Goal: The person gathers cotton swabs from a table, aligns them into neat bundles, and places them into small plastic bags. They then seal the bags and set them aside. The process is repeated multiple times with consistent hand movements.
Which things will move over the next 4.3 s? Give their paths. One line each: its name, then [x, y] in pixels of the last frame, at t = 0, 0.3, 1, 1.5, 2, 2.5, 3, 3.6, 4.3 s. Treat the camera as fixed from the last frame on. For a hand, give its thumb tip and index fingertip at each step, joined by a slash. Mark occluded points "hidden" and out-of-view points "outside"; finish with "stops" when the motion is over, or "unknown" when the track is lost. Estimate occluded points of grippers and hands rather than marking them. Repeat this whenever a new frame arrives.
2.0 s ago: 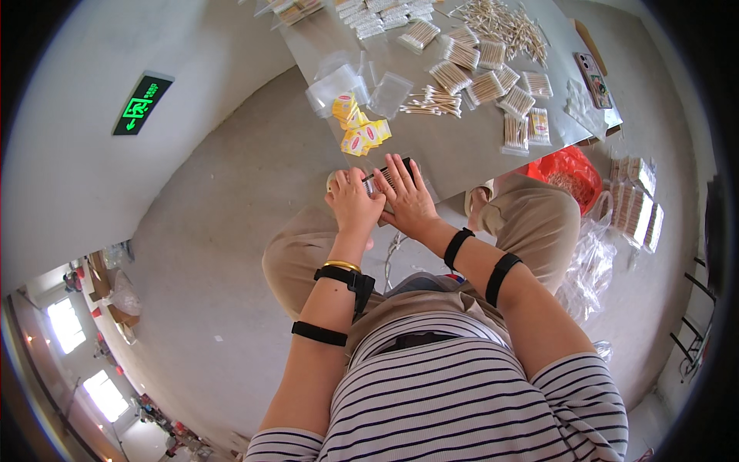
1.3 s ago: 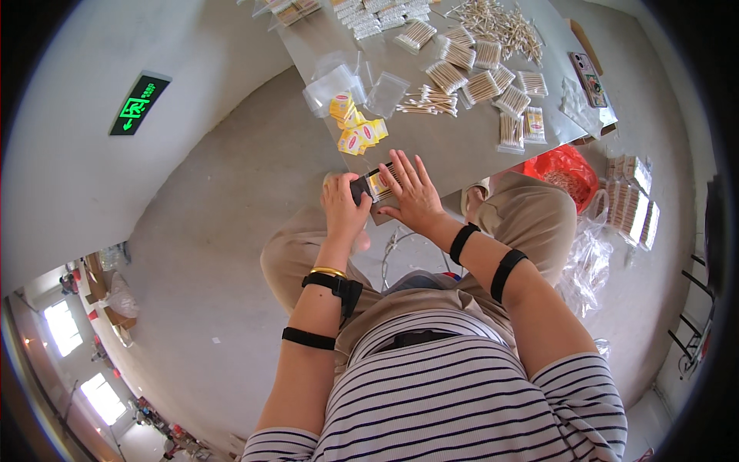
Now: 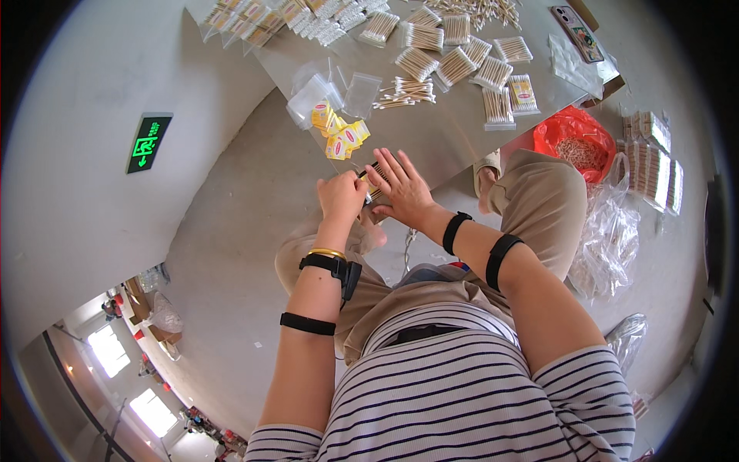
left hand: [359, 182]/[354, 188] [339, 193]/[323, 189] [369, 189]/[347, 175] [362, 197]/[351, 177] [372, 202]/[356, 175] [374, 191]/[349, 171] [375, 189]/[350, 175] [371, 186]/[352, 179] [364, 184]/[350, 179]
right hand: [374, 212]/[367, 166] [368, 217]/[361, 170] [375, 212]/[365, 169] [370, 215]/[361, 169] [373, 211]/[363, 168] [393, 198]/[377, 177] [396, 193]/[376, 181] stops

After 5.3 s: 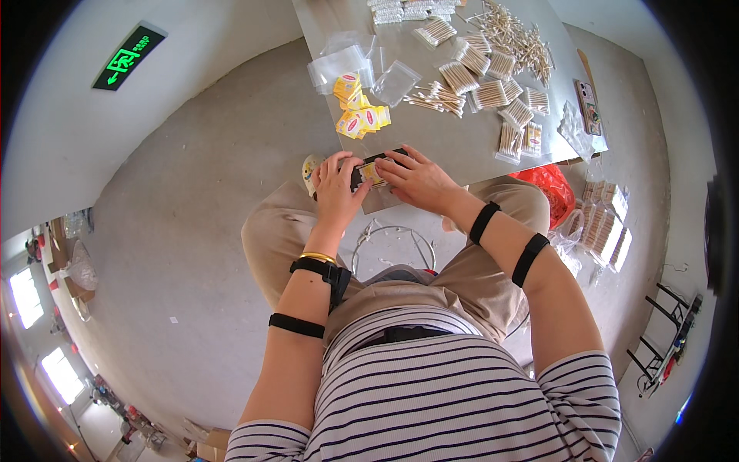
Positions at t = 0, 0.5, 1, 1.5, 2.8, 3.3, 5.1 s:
small clear plastic bag: hidden hidden [316, 173] hidden [348, 181] stops
left hand: [369, 182]/[360, 163] [370, 183]/[361, 162] [340, 172]/[320, 163] [374, 173]/[341, 146] [338, 168]/[345, 174] [345, 169]/[350, 176] [292, 419]/[265, 432]
right hand: [394, 191]/[377, 169] [390, 196]/[374, 169] [393, 196]/[397, 150] [383, 198]/[396, 152] [368, 201]/[381, 150] [364, 200]/[377, 150] [400, 184]/[407, 145]

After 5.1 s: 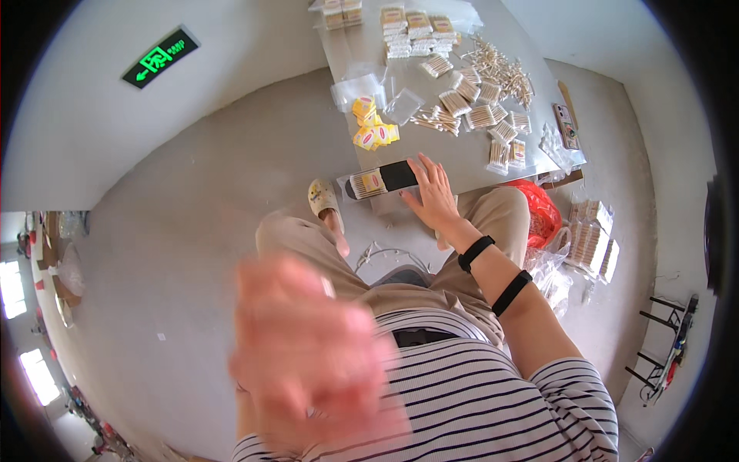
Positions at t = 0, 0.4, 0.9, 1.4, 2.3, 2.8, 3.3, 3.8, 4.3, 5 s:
bunch of loose cotton swabs: [434, 124] [434, 124] [434, 124] [434, 124] [434, 124] [423, 131] [425, 149] [439, 148] stops
left hand: [343, 326]/[332, 303] outside outside outside/[560, 450] [423, 157]/[431, 138] [407, 138]/[410, 126] [414, 161]/[415, 142] [433, 178]/[432, 141] [428, 185]/[426, 149] [434, 179]/[428, 142]
right hand: [404, 193]/[411, 158] [440, 201]/[452, 168] [462, 204]/[478, 174] [463, 204]/[480, 177] [449, 149]/[449, 131] [437, 140]/[438, 131] [438, 150]/[438, 146] [451, 148]/[450, 143] [441, 139]/[441, 136] [451, 141]/[452, 139]

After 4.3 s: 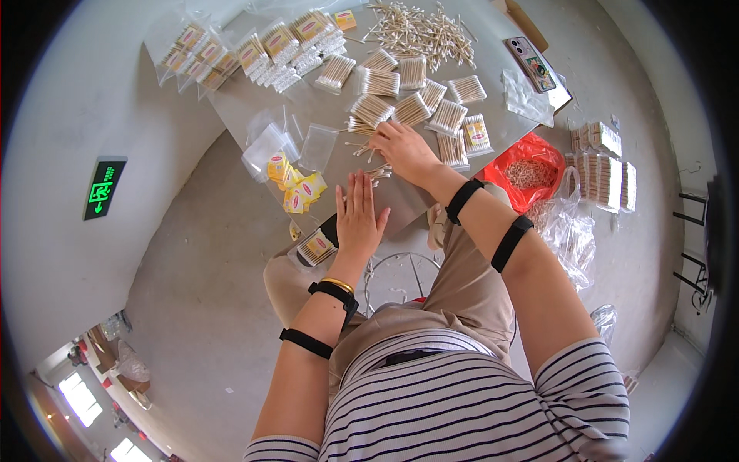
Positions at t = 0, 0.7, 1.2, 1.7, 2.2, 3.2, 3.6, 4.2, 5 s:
bunch of loose cotton swabs: [378, 174] [376, 170] [374, 178] [374, 176] [371, 176] [368, 185] [364, 185] [368, 176] [374, 176]
left hand: [387, 209]/[367, 174] [391, 201]/[367, 165] [386, 216]/[369, 178] [382, 196]/[364, 159] [365, 189]/[361, 166] [360, 176]/[361, 173] [355, 167]/[354, 164] [380, 187]/[355, 151] [380, 191]/[363, 154]
right hand: [381, 153]/[379, 150] [389, 156]/[390, 153] [404, 183]/[403, 178] [403, 165]/[406, 164] stops

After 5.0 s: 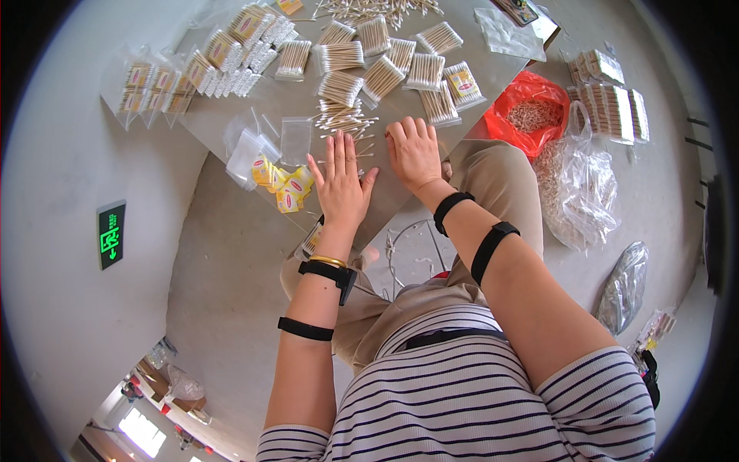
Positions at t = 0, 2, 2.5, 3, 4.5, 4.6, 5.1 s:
bunch of loose cotton swabs: [363, 155] [353, 170] [355, 170] [355, 170] [356, 164] [359, 166] [362, 167]
left hand: [374, 168]/[346, 134] [340, 147]/[338, 144] [343, 149]/[342, 145] [345, 149]/[342, 146] [355, 177]/[344, 161] [371, 183]/[347, 155] [379, 184]/[341, 154]

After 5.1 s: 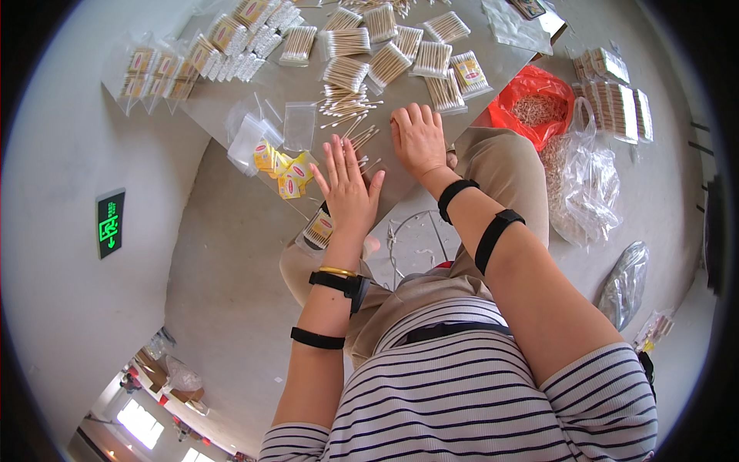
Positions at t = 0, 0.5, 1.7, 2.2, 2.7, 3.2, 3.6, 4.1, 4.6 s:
bunch of loose cotton swabs: [365, 154] [359, 153] [362, 144] [367, 141] [366, 136] [365, 139] [362, 138] [362, 144] [364, 154]
left hand: [382, 171]/[344, 140] [348, 168]/[346, 164] [366, 162]/[361, 161] [351, 127]/[347, 113] [349, 133]/[348, 127] [370, 155]/[341, 127] [372, 151]/[331, 122] [376, 158]/[339, 133] unknown
right hand: [394, 125]/[396, 120] [393, 125]/[397, 121] [394, 125]/[396, 121] [393, 127]/[396, 122] [393, 127]/[396, 122] [395, 124]/[397, 121] [394, 128]/[394, 117] [372, 165]/[364, 122] [368, 165]/[351, 132]

